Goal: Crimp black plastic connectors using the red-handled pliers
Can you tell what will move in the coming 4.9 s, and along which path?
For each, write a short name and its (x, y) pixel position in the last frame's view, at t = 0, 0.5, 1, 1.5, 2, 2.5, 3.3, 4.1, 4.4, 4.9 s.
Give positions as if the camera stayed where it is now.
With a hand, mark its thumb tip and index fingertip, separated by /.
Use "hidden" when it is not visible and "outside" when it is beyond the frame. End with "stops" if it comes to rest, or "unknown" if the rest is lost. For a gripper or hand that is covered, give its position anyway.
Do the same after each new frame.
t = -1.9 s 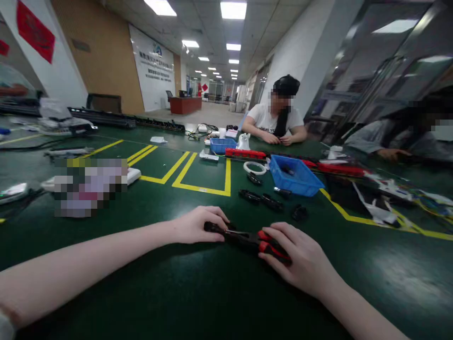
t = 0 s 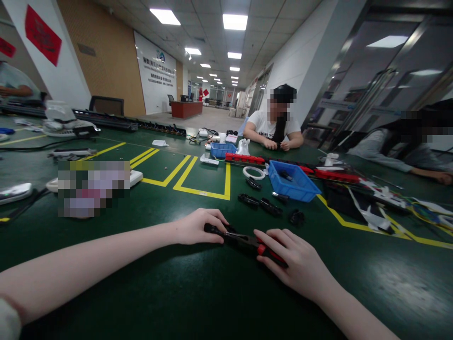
right hand: (264, 253)/(255, 230) (262, 254)/(254, 231) (264, 253)/(257, 229) (262, 254)/(255, 231) (264, 253)/(256, 230) (264, 254)/(256, 231) (267, 252)/(261, 228) (263, 254)/(260, 226) (261, 252)/(266, 238) (262, 250)/(268, 233)

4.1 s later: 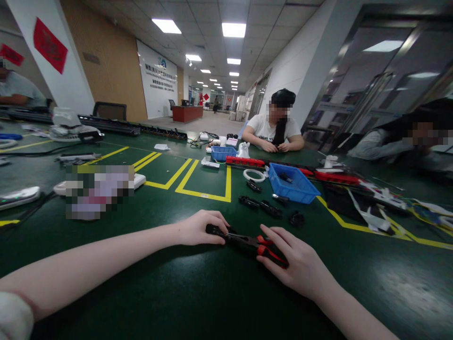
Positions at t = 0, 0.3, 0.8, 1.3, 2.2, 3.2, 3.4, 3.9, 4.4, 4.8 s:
right hand: (263, 254)/(260, 227) (261, 253)/(266, 239) (262, 250)/(268, 234) (264, 249)/(268, 230) (259, 254)/(264, 238) stops

